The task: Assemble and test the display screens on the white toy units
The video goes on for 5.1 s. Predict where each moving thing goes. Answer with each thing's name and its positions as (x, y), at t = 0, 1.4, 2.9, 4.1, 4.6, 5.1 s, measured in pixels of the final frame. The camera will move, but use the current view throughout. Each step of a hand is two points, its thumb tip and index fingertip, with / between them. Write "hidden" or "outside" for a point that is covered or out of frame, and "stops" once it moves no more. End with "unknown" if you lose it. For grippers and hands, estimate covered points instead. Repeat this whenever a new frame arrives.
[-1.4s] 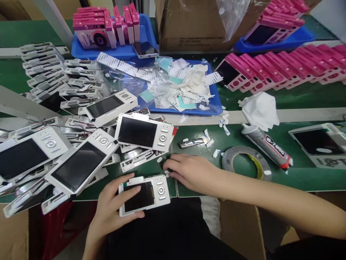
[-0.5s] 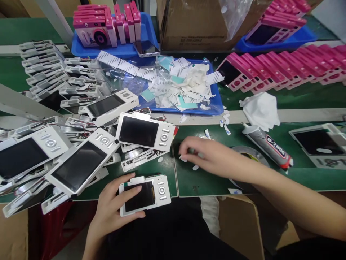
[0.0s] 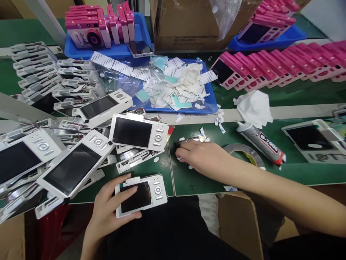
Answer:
white toy camera with flip screen: (141, 196) (141, 195) (139, 195) (140, 194) (145, 202) (145, 188)
left hand: (139, 208)/(134, 188) (138, 206)/(134, 187) (134, 205)/(132, 187) (137, 206)/(133, 185) (142, 223)/(129, 196) (147, 206)/(128, 171)
right hand: (184, 154)/(182, 160) (209, 140)/(209, 143) (206, 122)/(207, 115) (216, 100)/(206, 92) (173, 191)/(158, 163) (159, 169)/(151, 172)

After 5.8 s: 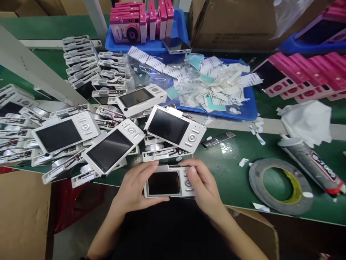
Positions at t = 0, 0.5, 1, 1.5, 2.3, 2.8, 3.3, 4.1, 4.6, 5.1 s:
white toy camera with flip screen: (169, 182) (168, 182) (168, 181) (168, 181) (168, 181) (168, 181) (169, 182) (181, 192) (221, 157) (231, 157)
left hand: (170, 198)/(160, 163) (169, 198)/(160, 163) (169, 197)/(158, 162) (169, 196)/(158, 161) (169, 196)/(158, 162) (169, 196)/(160, 163) (169, 197)/(160, 166) (169, 198)/(156, 180) (184, 165)/(200, 132) (189, 155)/(194, 138)
right hand: (188, 166)/(176, 167) (187, 167)/(176, 168) (187, 167)/(177, 166) (186, 167)/(176, 166) (185, 167)/(175, 166) (185, 167)/(176, 167) (188, 168)/(176, 168) (201, 191)/(192, 174) (265, 160)/(247, 123) (255, 157)/(296, 139)

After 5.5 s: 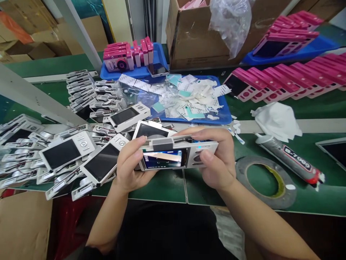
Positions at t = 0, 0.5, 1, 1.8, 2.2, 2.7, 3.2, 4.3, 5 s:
white toy camera with flip screen: (176, 155) (174, 157) (174, 157) (167, 158) (167, 154) (168, 153) (167, 152) (232, 148) (176, 164)
left hand: (163, 163)/(139, 155) (167, 174)/(139, 162) (167, 176)/(132, 156) (164, 176)/(132, 144) (159, 183)/(136, 128) (126, 136)/(141, 134) (125, 143)/(143, 133) (144, 161)/(151, 141) unknown
right hand: (199, 153)/(193, 139) (193, 159)/(190, 135) (191, 158)/(190, 137) (184, 162)/(182, 135) (184, 158)/(182, 134) (188, 159)/(185, 136) (188, 157)/(184, 134) (177, 129)/(163, 143) (190, 127)/(175, 135)

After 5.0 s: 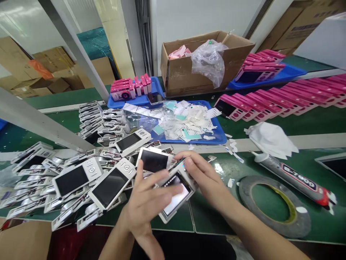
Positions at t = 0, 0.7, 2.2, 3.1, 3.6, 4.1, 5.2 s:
white toy camera with flip screen: (176, 189) (169, 175) (169, 179) (169, 178) (171, 178) stops
right hand: (184, 156)/(174, 160) (184, 182)/(175, 150) (184, 174)/(174, 156) (178, 184)/(178, 155) (187, 169)/(178, 158) (186, 178)/(177, 158) (193, 169)/(186, 165)

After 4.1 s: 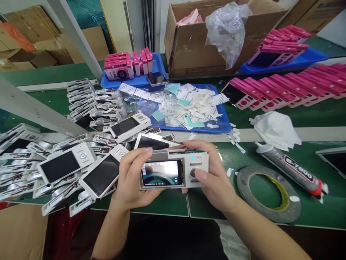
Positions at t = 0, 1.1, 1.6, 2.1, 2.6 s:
right hand: (192, 169)/(181, 146) (203, 159)/(191, 154) (203, 158)/(190, 154) (203, 159)/(192, 154) (201, 161)/(191, 153)

